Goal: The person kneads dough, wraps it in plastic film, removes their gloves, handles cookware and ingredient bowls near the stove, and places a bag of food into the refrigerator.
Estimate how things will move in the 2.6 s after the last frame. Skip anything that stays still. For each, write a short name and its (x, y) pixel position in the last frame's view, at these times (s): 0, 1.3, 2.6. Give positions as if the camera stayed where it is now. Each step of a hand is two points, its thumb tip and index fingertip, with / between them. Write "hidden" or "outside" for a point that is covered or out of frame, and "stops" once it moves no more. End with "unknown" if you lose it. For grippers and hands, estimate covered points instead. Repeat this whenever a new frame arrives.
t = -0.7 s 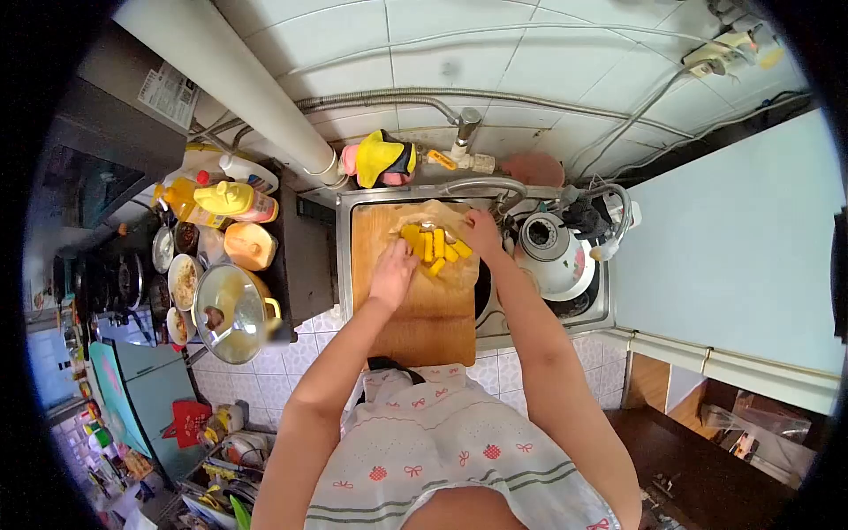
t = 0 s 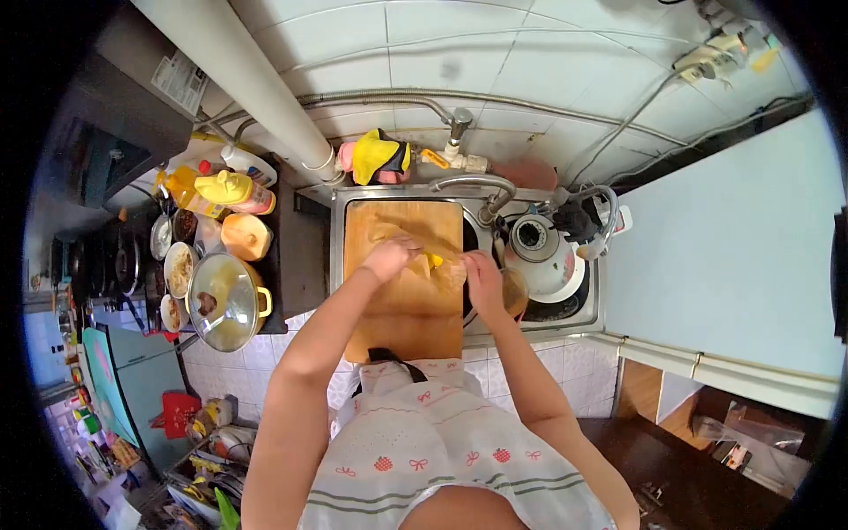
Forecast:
plastic bag of yellow food pieces: (429, 261) (678, 442) (763, 431)
refrigerator door: (726, 376) (778, 396) (787, 455)
left hand: (407, 257)/(418, 250) (673, 436)/(676, 431) (773, 420)/(773, 420)
right hand: (469, 260)/(463, 257) (715, 391)/(723, 380) (731, 462)/(740, 465)

